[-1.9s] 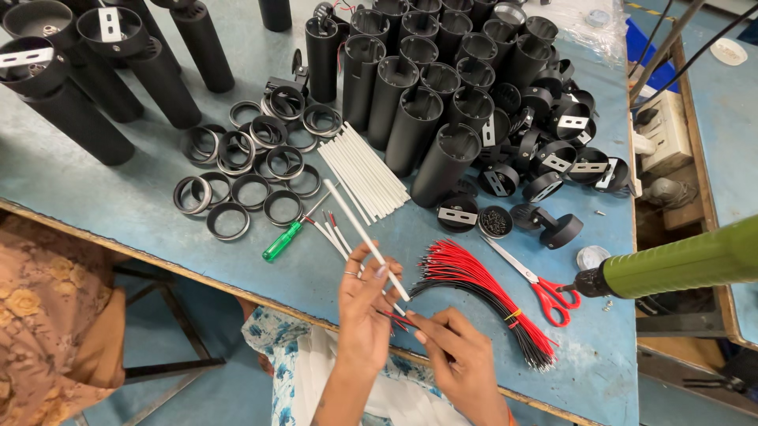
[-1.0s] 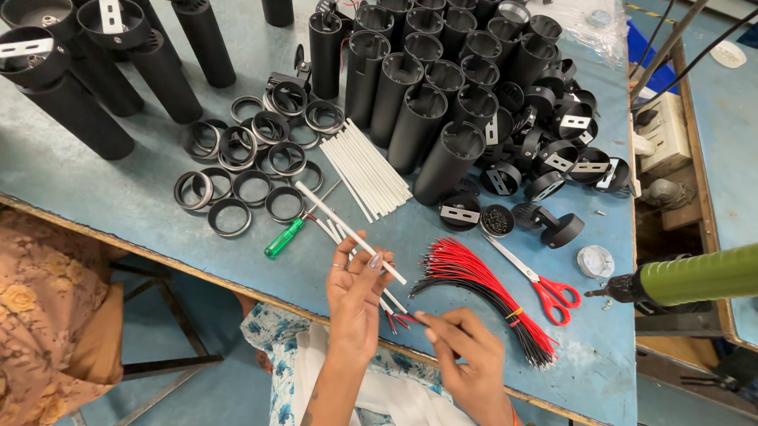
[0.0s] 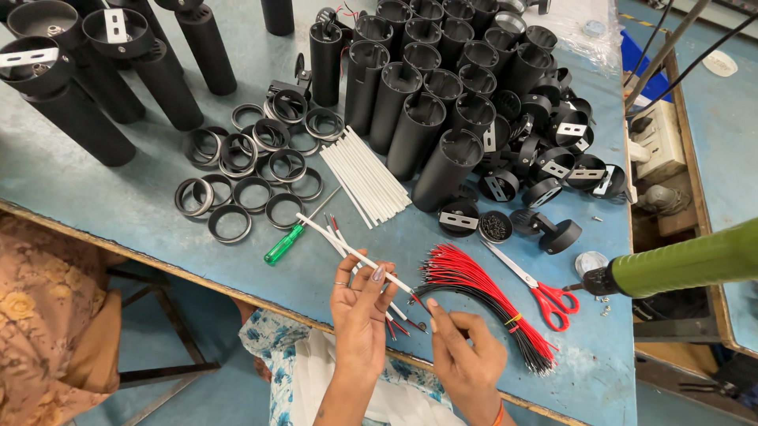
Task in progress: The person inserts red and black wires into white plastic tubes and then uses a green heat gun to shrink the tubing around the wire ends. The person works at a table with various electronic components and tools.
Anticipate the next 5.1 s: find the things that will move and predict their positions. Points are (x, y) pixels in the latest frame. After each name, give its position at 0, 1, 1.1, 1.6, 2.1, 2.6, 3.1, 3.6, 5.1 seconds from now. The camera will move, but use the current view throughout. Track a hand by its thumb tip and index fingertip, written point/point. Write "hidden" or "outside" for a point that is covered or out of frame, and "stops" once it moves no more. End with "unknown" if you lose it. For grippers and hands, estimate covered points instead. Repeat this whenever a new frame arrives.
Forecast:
white plastic tube: (354, 253) (359, 252) (360, 252) (352, 254) (348, 257) (345, 277) (337, 273) (328, 275) (320, 283)
red and black wire pair: (431, 312) (449, 323) (450, 323) (452, 321) (461, 361) (434, 308) (428, 314) (415, 306) (405, 304)
left hand: (379, 275)/(363, 254) (380, 276)/(367, 255) (381, 276)/(368, 254) (381, 280)/(366, 259) (387, 288)/(374, 270) (394, 297)/(380, 281) (392, 294)/(381, 282) (383, 291)/(369, 278) (376, 292)/(363, 283)
right hand: (436, 321)/(434, 301) (441, 320)/(437, 309) (442, 319)/(438, 308) (442, 312)/(440, 300) (441, 310)/(428, 307) (431, 315)/(422, 288) (417, 317)/(434, 268) (419, 321)/(417, 304) (411, 324)/(419, 303)

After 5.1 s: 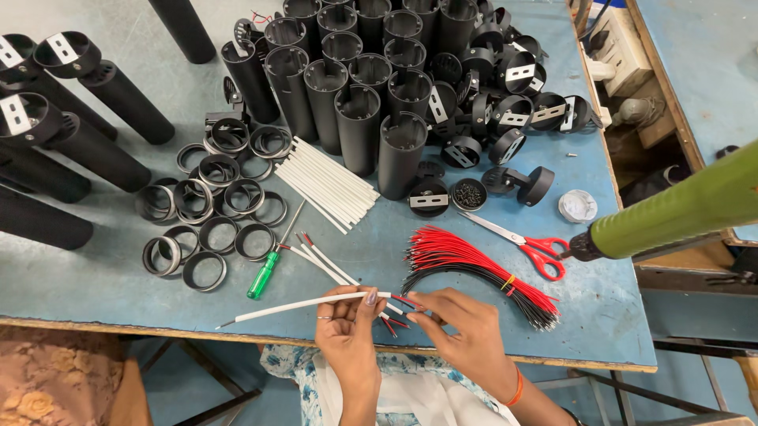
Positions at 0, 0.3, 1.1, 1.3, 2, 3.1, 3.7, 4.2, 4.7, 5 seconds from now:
white plastic tube: (313, 302) (314, 302) (335, 290) (344, 285) (356, 274) (345, 267) stops
red and black wire pair: (400, 299) (403, 300) (413, 298) (420, 304) (414, 312) hidden hidden hidden hidden hidden
left hand: (371, 295)/(357, 288) (373, 297)/(358, 289) (373, 293)/(370, 281) (380, 291)/(378, 280) (385, 303)/(378, 293) (364, 250)/(359, 239) (434, 258)/(429, 247) (442, 253)/(440, 250) (460, 256)/(459, 259) (445, 265)/(443, 255)
right hand: (411, 317)/(413, 295) (419, 310)/(417, 298) (423, 308)/(422, 295) (418, 312)/(418, 295) (428, 308)/(427, 288) (493, 266)/(494, 257) (486, 263)/(489, 256) unknown

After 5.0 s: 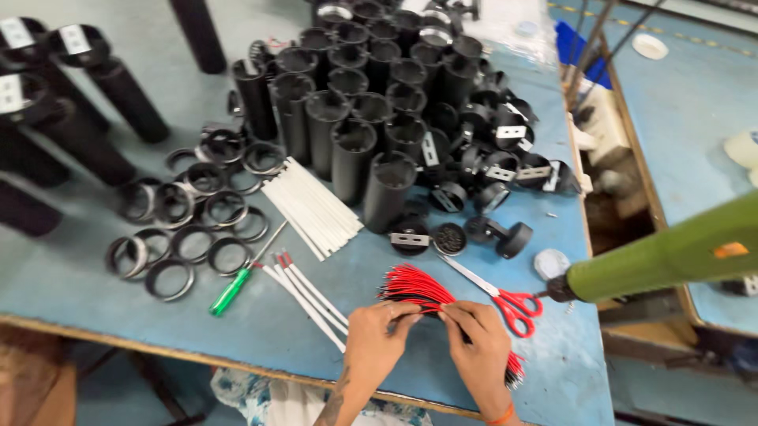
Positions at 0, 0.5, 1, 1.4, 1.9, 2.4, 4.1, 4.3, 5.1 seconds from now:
white plastic tube: hidden hidden hidden hidden hidden hidden (343, 226) (356, 273) (247, 348)
red and black wire pair: hidden hidden hidden (423, 309) (404, 343) (396, 344) hidden hidden (351, 398)
left hand: (418, 314)/(418, 304) (417, 315)/(419, 307) (401, 313)/(410, 300) (381, 319)/(394, 310) (325, 331)/(331, 323) (386, 350)/(385, 339) (341, 249)/(338, 230) (359, 283)/(363, 273) (286, 347)/(289, 335)
right hand: (442, 316)/(447, 308) (444, 313)/(452, 292) (447, 316)/(449, 296) (450, 314)/(454, 306) (470, 334)/(472, 309) (416, 349)/(408, 332) unknown

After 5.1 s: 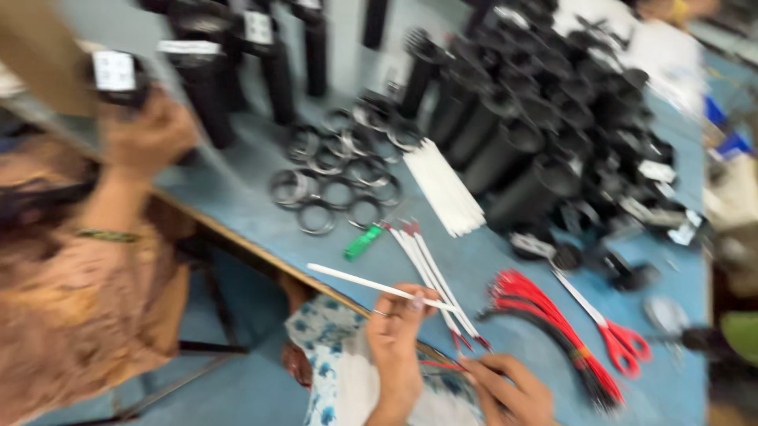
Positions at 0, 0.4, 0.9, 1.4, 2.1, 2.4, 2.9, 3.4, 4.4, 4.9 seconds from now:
white plastic tube: (381, 288) (426, 296) (421, 290) (401, 286) (420, 289) (419, 286) (417, 285) (409, 288) (410, 295) (413, 309)
red and black wire pair: (448, 366) (463, 369) (457, 374) (456, 374) (453, 377) (450, 379) (447, 377) (489, 370) (498, 341) (512, 370)
left hand: (419, 298)/(420, 289) (460, 317)/(461, 308) (452, 311)/(451, 302) (431, 304)/(429, 293) (447, 309)/(446, 299) (442, 306)/(441, 296) (441, 304)/(441, 296) (431, 303)/(429, 295) (437, 311)/(431, 301) (460, 328)/(450, 315)
right hand: (485, 363)/(484, 348) (480, 373)/(474, 355) (477, 380)/(471, 369) (476, 385)/(472, 372) (469, 385)/(465, 370) (468, 387)/(461, 375) (467, 390)/(459, 373) (484, 373)/(484, 361) (489, 340)/(490, 329) (491, 338)/(484, 331)

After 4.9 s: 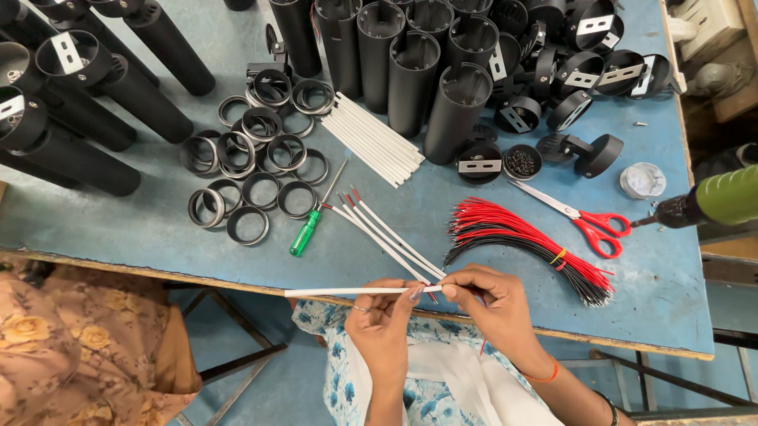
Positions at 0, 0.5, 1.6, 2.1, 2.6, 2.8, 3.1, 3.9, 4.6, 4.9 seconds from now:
white plastic tube: (361, 291) (360, 291) (360, 286) (345, 292) (351, 289) (352, 289) (352, 290) (370, 270) (387, 245) (373, 243)
red and black wire pair: (476, 312) (458, 299) (450, 298) (434, 294) (437, 293) (437, 292) (436, 292) (444, 297) (445, 284) hidden
left hand: (414, 291)/(401, 282) (427, 289)/(419, 283) (420, 287)/(413, 279) (409, 286)/(401, 279) (415, 286)/(405, 279) (416, 284)/(406, 278) (416, 284)/(406, 278) (403, 274)/(417, 277) (391, 258)/(393, 253) (363, 262)/(359, 251)
right hand: (447, 290)/(441, 284) (444, 297)/(440, 260) (443, 301)/(438, 290) (445, 303)/(439, 289) (446, 302)/(443, 292) (446, 305)/(443, 290) (448, 302)/(447, 292) (455, 305)/(458, 303) (448, 295)/(453, 286) (451, 283)/(458, 273)

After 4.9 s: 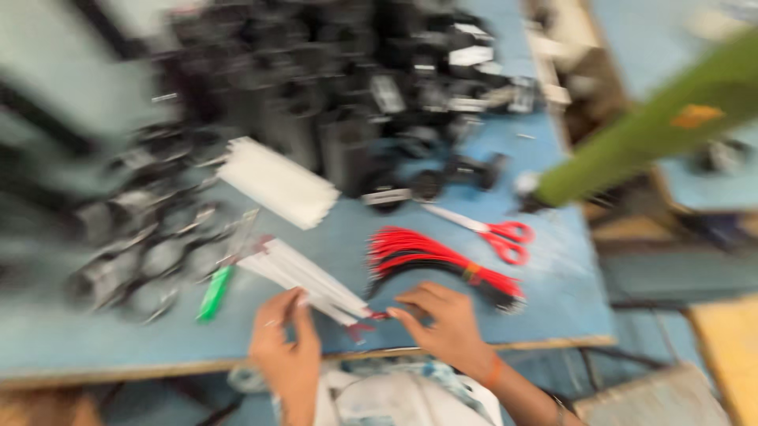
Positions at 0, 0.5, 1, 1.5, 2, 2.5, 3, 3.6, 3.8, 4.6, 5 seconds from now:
red and black wire pair: hidden hidden hidden hidden hidden hidden (423, 255) (402, 254) (360, 269) (410, 274) (406, 281)
left hand: (302, 301)/(298, 291) (336, 293)/(328, 288) (355, 285)/(354, 271) (404, 267)/(400, 257) (407, 263)/(402, 261) (411, 263)/(411, 254) (408, 262)/(413, 251) (333, 267)/(335, 246) (284, 281)/(282, 263) (310, 238)/(306, 232) (307, 196)/(298, 208)
right hand: (395, 311)/(401, 299) (427, 273)/(426, 259) (432, 260)/(434, 253) (434, 264)/(435, 256) (434, 264)/(437, 256) (433, 265)/(435, 256) (433, 265)/(434, 251) (441, 258)/(443, 251) (438, 270)/(444, 243) (427, 284)/(423, 271) (423, 287)/(420, 276)

